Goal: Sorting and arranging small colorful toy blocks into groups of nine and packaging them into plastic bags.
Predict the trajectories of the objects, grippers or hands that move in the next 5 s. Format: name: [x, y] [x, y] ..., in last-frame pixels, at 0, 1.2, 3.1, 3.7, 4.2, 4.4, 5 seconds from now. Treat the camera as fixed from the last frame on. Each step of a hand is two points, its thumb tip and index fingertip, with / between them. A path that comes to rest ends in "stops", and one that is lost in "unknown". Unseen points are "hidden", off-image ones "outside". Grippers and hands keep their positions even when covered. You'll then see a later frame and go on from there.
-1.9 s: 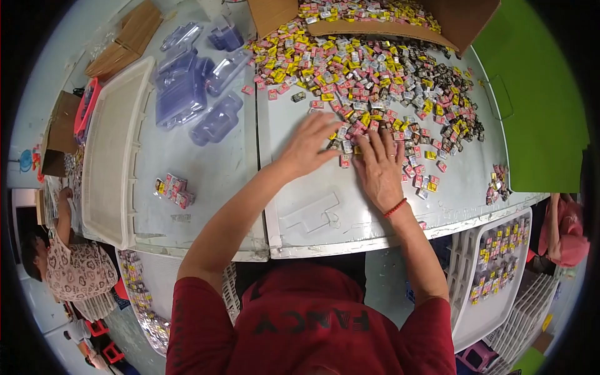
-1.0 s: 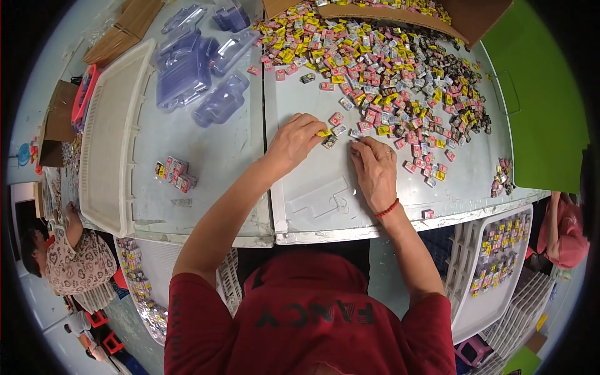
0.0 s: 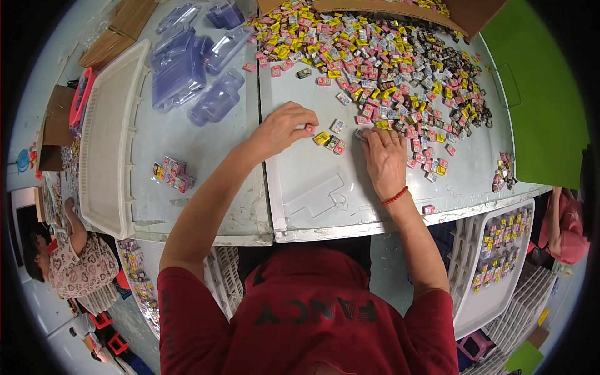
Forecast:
white toy block: [337, 126] [307, 134] hidden [307, 138] [306, 138] [298, 138] [308, 137]
gray toy block: [360, 134] [354, 145] [344, 142] stops
black toy block: [332, 142] [332, 142] [332, 142] [332, 142] [332, 142] [332, 142] [353, 143]
black toy block: hidden hidden [446, 129] [405, 140] [363, 149] stops
left hand: [310, 134]/[313, 124] [308, 144]/[311, 129] [308, 146]/[311, 127] [310, 152]/[316, 130] [302, 149]/[308, 132] [300, 145]/[300, 132] [305, 150]/[300, 132]
right hand: [365, 143]/[366, 133] [359, 153]/[361, 140] [451, 133]/[450, 128] [406, 146]/[411, 131] [365, 158]/[368, 136] stops

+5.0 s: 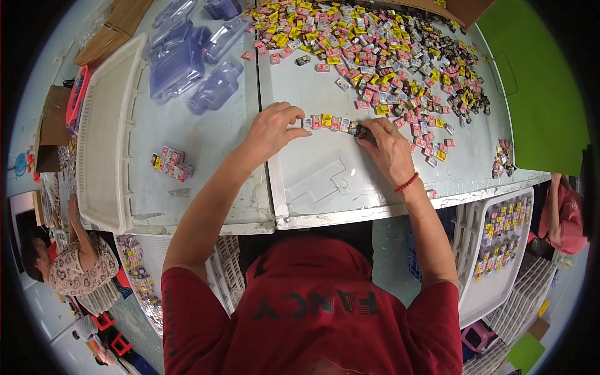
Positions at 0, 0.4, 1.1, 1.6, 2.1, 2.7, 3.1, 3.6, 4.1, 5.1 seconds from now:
clear plastic blister tray: [316, 182] [316, 182] [316, 182] [316, 182] [316, 182] [316, 182] [316, 182] [327, 179] [331, 174] [319, 173]
yellow toy block: [326, 120] [326, 120] [326, 120] [326, 122] [314, 162] [310, 168] [310, 170] hidden hidden [310, 169]
pink toy block: [317, 121] [317, 121] [317, 121] [317, 124] [311, 144] [304, 169] [301, 169] hidden hidden [301, 168]
pink toy block: [336, 123] [336, 123] [336, 123] [335, 124] [322, 164] [319, 169] [319, 169] hidden hidden [319, 169]
white toy block: [307, 123] [306, 123] [306, 123] [309, 126] hidden hidden hidden hidden hidden [291, 168]
gray toy block: [345, 125] [345, 125] [345, 125] [344, 126] [332, 164] [329, 167] [328, 166] hidden hidden [329, 168]
black toy block: [353, 128] [353, 126] [353, 126] hidden hidden [340, 166] stops
black toy block: [362, 131] [361, 130] [361, 130] hidden hidden [346, 166] hidden hidden hidden [347, 167]
left hand: [305, 136]/[299, 118] [302, 160]/[298, 137] [304, 144]/[302, 116] [318, 136]/[326, 112] [316, 168]/[317, 156] [309, 176]/[307, 166] [308, 177]/[304, 160] [329, 195]/[335, 166] [327, 193]/[335, 164] [297, 116]/[296, 94]
right hand: [362, 141]/[366, 123] [371, 150]/[380, 129] [368, 148]/[381, 120] [347, 136]/[347, 115] [340, 167]/[336, 149] [346, 176]/[344, 159] [342, 171]/[343, 156] [350, 173]/[349, 162] [354, 169]/[352, 161] [341, 127]/[343, 115]

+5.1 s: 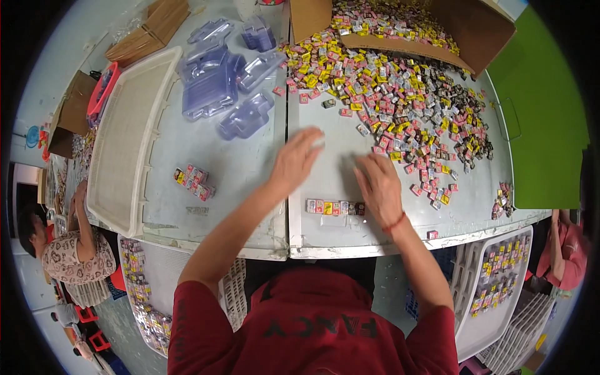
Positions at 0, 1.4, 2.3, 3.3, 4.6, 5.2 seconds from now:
pink toy block: hidden hidden [304, 150] hidden [329, 212] [332, 215]
white toy block: hidden hidden [330, 104] [342, 217] [336, 215] hidden
black toy block: hidden hidden [339, 108] [353, 219] hidden [367, 223]
left hand: [319, 156]/[320, 135] [306, 145]/[308, 137] [307, 157]/[303, 149] [332, 226]/[334, 220] [323, 223]/[323, 217] [333, 235]/[342, 215]
right hand: [358, 170]/[361, 159] [324, 100]/[330, 94] [333, 112]/[334, 101] [357, 225]/[356, 212] [342, 218]/[344, 216] [370, 229]/[375, 217]

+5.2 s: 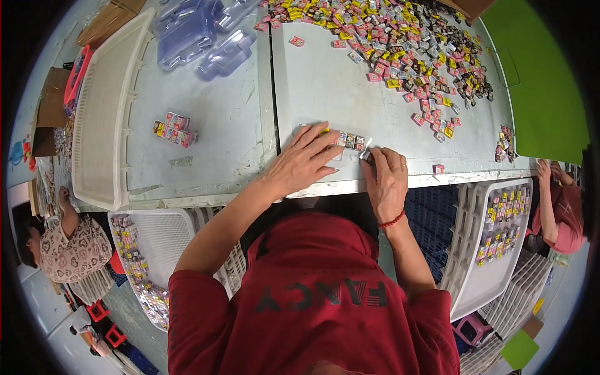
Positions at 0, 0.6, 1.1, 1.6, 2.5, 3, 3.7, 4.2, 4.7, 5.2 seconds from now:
clear plastic blister tray: [337, 144] [336, 142] [335, 140] [330, 137] [192, 121] [186, 122] [172, 126] stops
clear plastic blister tray: hidden hidden hidden hidden hidden hidden [209, 62] [234, 50] [236, 50] [235, 45]
yellow toy block: [325, 132] [325, 133] [325, 133] [321, 137] [205, 125] [195, 116] hidden hidden hidden hidden
pink toy block: hidden hidden hidden [313, 145] [210, 132] [199, 120] hidden hidden hidden hidden
pink toy block: [333, 135] [333, 135] [333, 135] [328, 133] [192, 122] [182, 118] hidden hidden hidden hidden
white toy block: hidden hidden hidden hidden [213, 139] [202, 125] hidden hidden hidden hidden
gray toy block: [341, 139] [342, 135] [342, 135] [335, 127] [191, 114] [183, 112] hidden hidden hidden hidden
black toy block: [351, 141] [350, 135] [350, 135] [343, 123] [183, 111] hidden hidden hidden hidden hidden
black toy block: [360, 142] [359, 135] [359, 135] [351, 119] [177, 106] hidden hidden hidden hidden hidden
pink toy block: [328, 148] [332, 150] [332, 150] [329, 150] [213, 112] [196, 105] hidden hidden hidden hidden
white toy block: hidden hidden hidden [337, 145] [206, 106] [191, 103] hidden hidden hidden hidden
black toy block: [367, 156] [343, 149] [344, 144] [345, 139] [198, 101] [184, 102] hidden hidden hidden hidden
left hand: [330, 171]/[338, 148] [329, 164]/[333, 132] unknown
right hand: [370, 163]/[376, 148] [345, 154]/[348, 151] [339, 165]/[344, 148] [365, 133]/[366, 122] [217, 98]/[214, 88] [197, 96]/[196, 87] [265, 128]/[260, 119] [292, 151]/[290, 142] [292, 152]/[287, 144] [311, 143]/[308, 132]

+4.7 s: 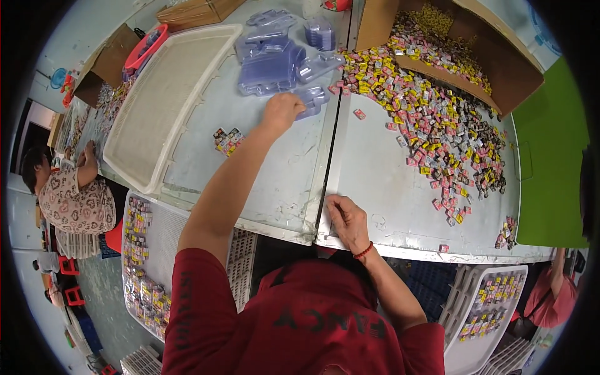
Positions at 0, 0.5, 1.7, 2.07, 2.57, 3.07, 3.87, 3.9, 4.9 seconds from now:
clear plastic blister tray: [307, 101] [316, 101] [362, 216] stops
pink toy block: hidden hidden [405, 173] [405, 173] [405, 173] [398, 182] stops
pink toy block: hidden hidden [390, 170] [391, 171] [389, 177] [388, 182] stops
pink toy block: hidden hidden [381, 169] [384, 167] [381, 175] [381, 177] stops
black toy block: hidden hidden [391, 147] [391, 147] [391, 147] [391, 147] [367, 152] stops
left hand: [303, 110]/[299, 107] [323, 115]/[317, 114] [373, 177]/[378, 165] [378, 174]/[382, 164] [377, 185]/[379, 171] [378, 190]/[383, 177] [365, 156]/[368, 147] [364, 157]/[368, 147] [362, 161]/[365, 151]
right hand: [331, 206]/[329, 199] [349, 204]/[349, 194] [404, 186]/[409, 177] [401, 185]/[407, 175] [406, 193]/[410, 179] [396, 196]/[396, 181] [416, 147]/[418, 140] [413, 145]/[415, 139] [394, 113]/[396, 116]

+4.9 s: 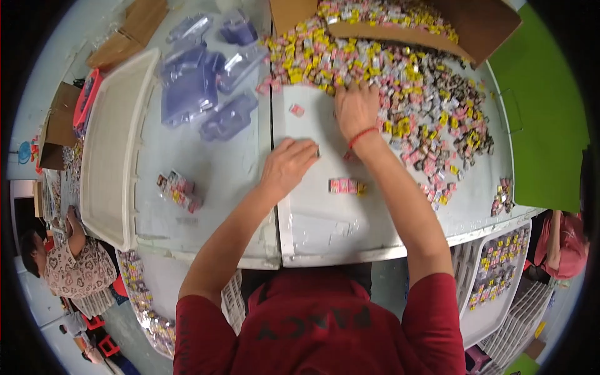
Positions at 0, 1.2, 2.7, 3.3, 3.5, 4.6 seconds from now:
black toy block: [316, 152] [326, 184] [327, 182] hidden hidden [328, 180]
black toy block: hidden [379, 179] [370, 189] [369, 184] [369, 183] [363, 182]
gray toy block: [364, 153] [364, 153] [378, 192] [379, 191] [378, 191] hidden
left hand: [313, 159]/[313, 147] [330, 194]/[333, 177] [330, 190]/[338, 170] [352, 190]/[364, 166] [353, 197]/[365, 174] [337, 189]/[343, 168]
right hand: [339, 90]/[343, 92] [379, 183]/[380, 170] [371, 196]/[376, 176] [377, 197]/[382, 180] [375, 198]/[382, 180] [359, 187]/[360, 165]

